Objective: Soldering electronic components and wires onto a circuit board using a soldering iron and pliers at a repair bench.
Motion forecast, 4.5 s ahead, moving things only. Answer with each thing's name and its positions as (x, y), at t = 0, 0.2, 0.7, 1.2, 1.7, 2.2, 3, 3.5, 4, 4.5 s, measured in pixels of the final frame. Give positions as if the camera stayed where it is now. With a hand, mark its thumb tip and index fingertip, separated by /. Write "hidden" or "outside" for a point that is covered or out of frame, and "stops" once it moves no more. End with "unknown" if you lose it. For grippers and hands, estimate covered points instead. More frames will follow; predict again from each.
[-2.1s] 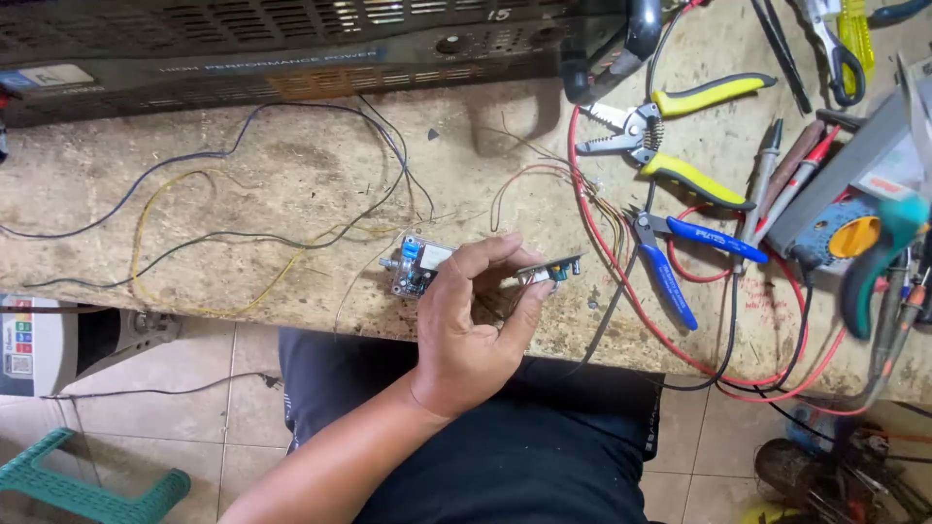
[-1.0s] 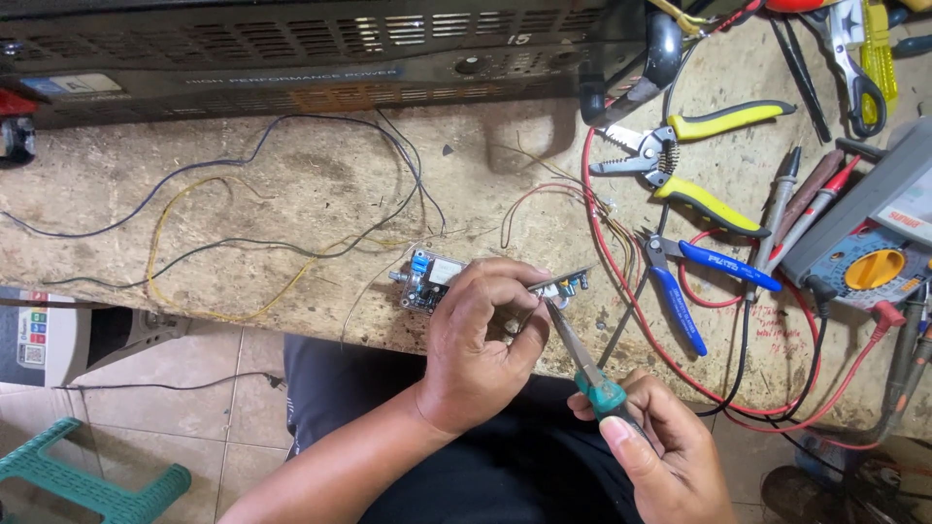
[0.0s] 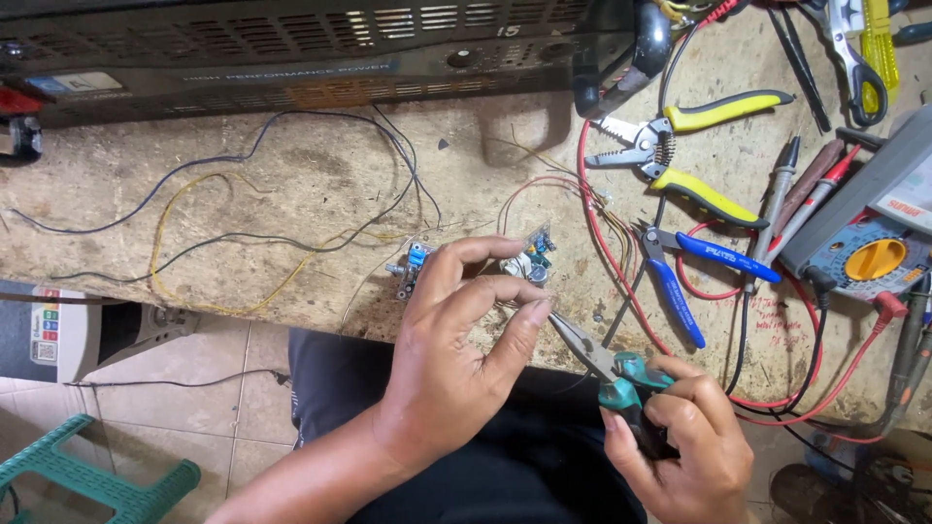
teal circuit board: (532, 259) (531, 261) (532, 260) (533, 264) (550, 273) (564, 288) (572, 290) (559, 274) stops
green-handled needle-nose pliers: (619, 376) (624, 382) (611, 378) (647, 369) (641, 364) (648, 378) (659, 394) (641, 385) (636, 370) (629, 364)
left hand: (538, 307)/(542, 299) (535, 314)/(535, 313) (529, 300)/(534, 297) (521, 285)/(519, 236) (544, 305)/(526, 244) (548, 314)/(521, 258) (555, 318)/(542, 295) (550, 320)/(521, 267) (550, 311)/(517, 264) (549, 309)/(520, 264)
right hand: (608, 418)/(648, 417) (617, 420)/(652, 413) (612, 409)/(645, 417) (639, 401)/(682, 412) (635, 392)/(673, 403) (642, 412)/(685, 419) (661, 428)/(702, 441) (637, 416)/(660, 404) (629, 403)/(663, 407) (622, 395)/(656, 405)

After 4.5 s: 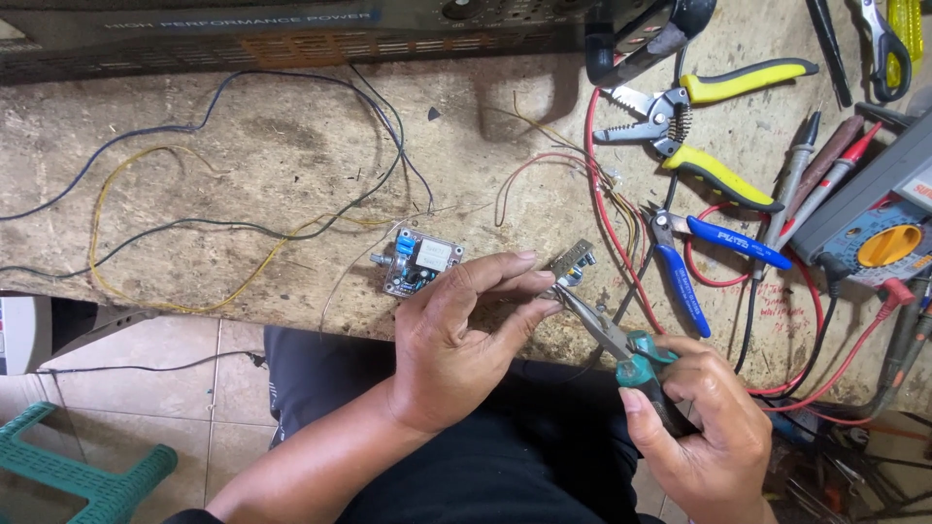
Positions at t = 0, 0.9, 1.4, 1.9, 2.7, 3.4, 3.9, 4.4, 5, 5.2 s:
teal circuit board: (571, 265) (566, 261) (567, 262) (569, 260) (572, 260) (573, 264) (570, 246) (573, 242) (584, 247) (582, 252)
green-handled needle-nose pliers: (638, 361) (630, 380) (639, 386) (640, 372) (647, 367) (703, 317) (722, 262) stops
bundle of thin wires with blue tie: hidden hidden hidden hidden hidden (539, 305) (543, 314) (474, 277) (531, 324) (531, 324)
left hand: (556, 305)/(527, 258) (553, 303)/(533, 274) (549, 302)/(543, 290) (558, 305)/(534, 278) (556, 299)/(540, 283) (544, 281)/(541, 268) (535, 284)/(565, 271) (555, 313)/(555, 301) (381, 389)/(350, 383) (366, 375)/(354, 361)
right hand: (627, 392)/(663, 401) (612, 412)/(648, 417) (621, 416)/(659, 423) (624, 403)/(664, 415) (633, 401)/(667, 399) (689, 347)/(726, 375) (607, 283)/(601, 274) (612, 288)/(598, 273) (599, 296)/(605, 272) (619, 315)/(636, 294)

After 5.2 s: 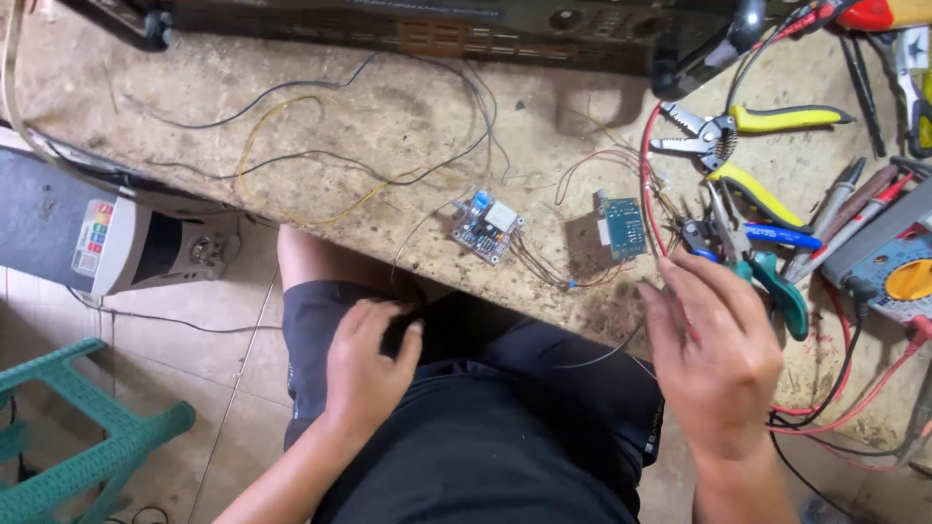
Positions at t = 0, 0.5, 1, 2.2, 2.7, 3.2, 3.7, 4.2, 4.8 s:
soldering iron: hidden hidden outside outside outside outside (811, 334) (789, 315) (786, 307)
silver solder wire: (415, 229) hidden hidden hidden (388, 195) (621, 253) (613, 243) (612, 260) (615, 250)
left hand: (410, 324)/(401, 311) (419, 241)/(399, 221) (390, 201)/(381, 190) (421, 165)/(419, 157) (413, 208)/(429, 189) (584, 265)/(602, 243) (598, 246)/(595, 245) (599, 264)/(594, 260) (600, 255)/(592, 252)
right hand: (648, 283)/(666, 262) outside outside outside outside outside (856, 375)/(829, 365) (823, 343)/(801, 354) (820, 340)/(800, 344)

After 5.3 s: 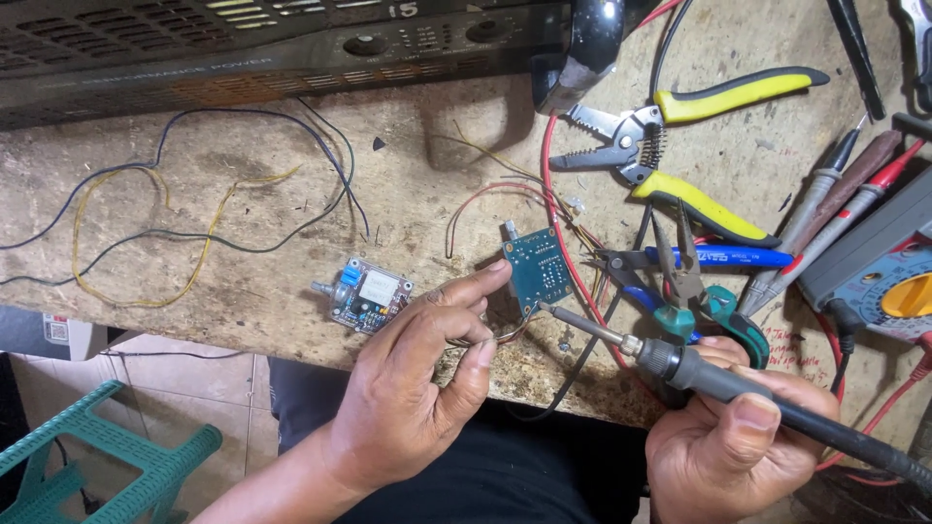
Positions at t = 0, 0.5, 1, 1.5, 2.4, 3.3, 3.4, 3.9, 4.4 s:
teal circuit board: (537, 269) (536, 268) (537, 270) (536, 271) (536, 276) (522, 293) stops
soldering iron: (717, 381) (716, 379) (714, 381) (732, 387) (743, 385) (762, 455) (763, 458) (706, 436) (708, 447)
silver solder wire: (514, 330) (510, 330) (510, 328) (512, 325) (507, 334) (515, 344) (508, 343) (491, 359) (467, 367)
bundle of thin wires with blue tie: hidden hidden hidden hidden hidden (414, 327) (410, 326) (489, 325) (494, 334)
left hand: (487, 351)/(486, 339) (486, 346)/(488, 335) (490, 344)/(492, 332) (486, 348)/(490, 329) (485, 350)/(489, 332) (522, 351)/(508, 342) (515, 357)/(505, 349) (484, 358)/(499, 348) (483, 369)/(489, 364)
right hand: (760, 405)/(752, 387) (760, 406)/(755, 385) (758, 411)/(755, 390) (783, 421)/(777, 392) (804, 437)/(797, 392) outside/(833, 488) outside/(825, 484) (714, 469)/(741, 435) (734, 503)/(752, 454)

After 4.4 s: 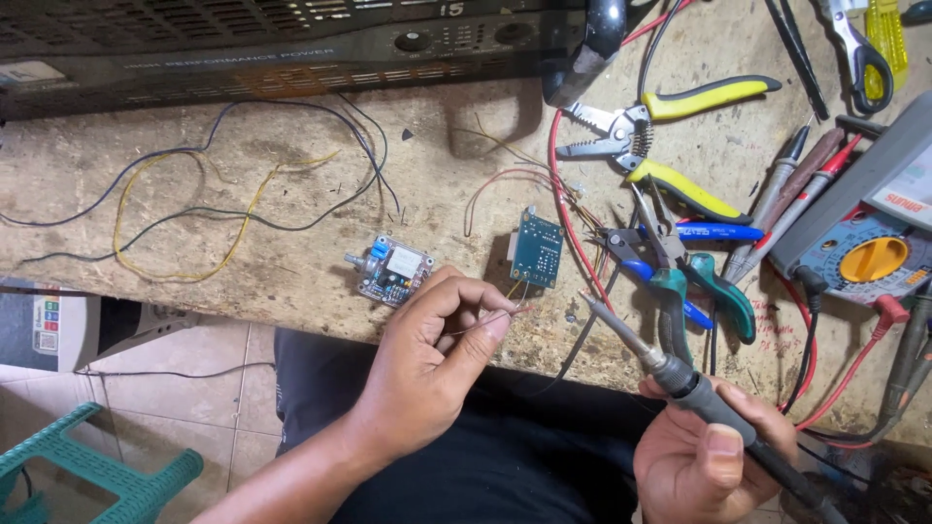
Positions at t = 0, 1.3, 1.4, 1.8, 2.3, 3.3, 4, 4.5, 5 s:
soldering iron: (699, 397) (667, 348) (690, 347) (740, 380) (728, 387) (733, 388) outside hidden hidden
silver solder wire: (488, 320) (488, 322) (495, 326) (500, 331) (499, 329) (499, 330) (471, 382) (445, 430) (445, 430)
bundle of thin wires with blue tie: (510, 295) (503, 315) (507, 316) (504, 337) (502, 335) (503, 335) (479, 321) stops
left hand: (502, 321)/(507, 318) (505, 320)/(509, 315) (509, 323)/(513, 315) (500, 329)/(518, 319) (504, 326)/(514, 316) (507, 327)/(514, 319) (512, 412)/(527, 391) (322, 494)/(351, 464) (386, 471)/(369, 507)
right hand: (724, 439)/(737, 403) (585, 361)/(659, 389) (619, 373)/(685, 391) (775, 411)/(764, 369) (738, 406)/(732, 370) (752, 408)/(736, 373) outside outside (672, 384)/(691, 367)

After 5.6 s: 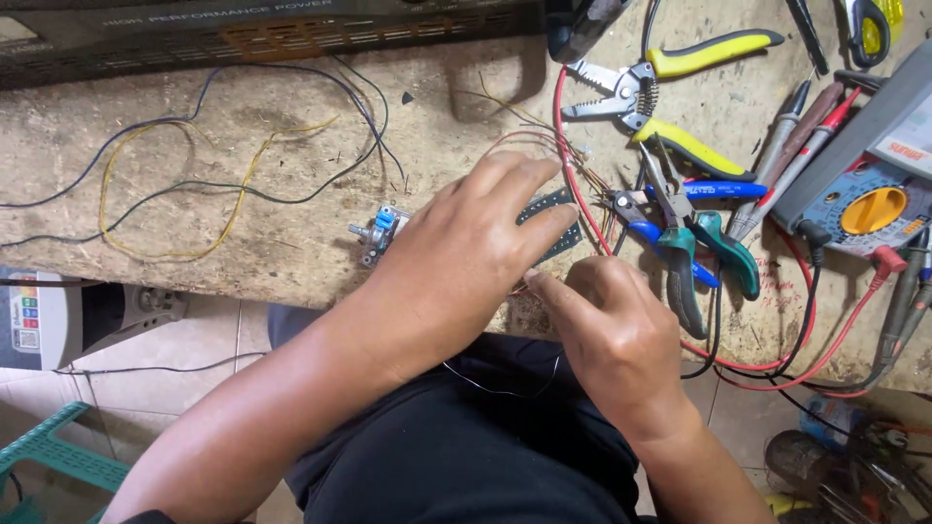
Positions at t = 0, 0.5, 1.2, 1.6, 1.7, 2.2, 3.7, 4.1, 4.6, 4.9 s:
teal circuit board: (553, 223) (558, 218) (527, 217) (515, 221) (517, 216) (515, 214) (516, 232) stops
bundle of thin wires with blue tie: (520, 291) (531, 279) (520, 239) (480, 244) (474, 245) (464, 246) (450, 261) stops
left hand: (514, 256)/(564, 207) (529, 249)/(557, 193) (505, 229)/(532, 185) (523, 244)/(525, 229) (527, 237)/(522, 233) (510, 239)/(516, 234) (498, 267)/(469, 235) (497, 266)/(473, 241) (499, 268)/(477, 246) (499, 267)/(477, 248)
right hand: (558, 283)/(540, 271) (550, 298)/(559, 281) (532, 248)/(535, 234) (529, 252)/(520, 246) (529, 252)/(521, 247) (526, 256)/(524, 247) stops

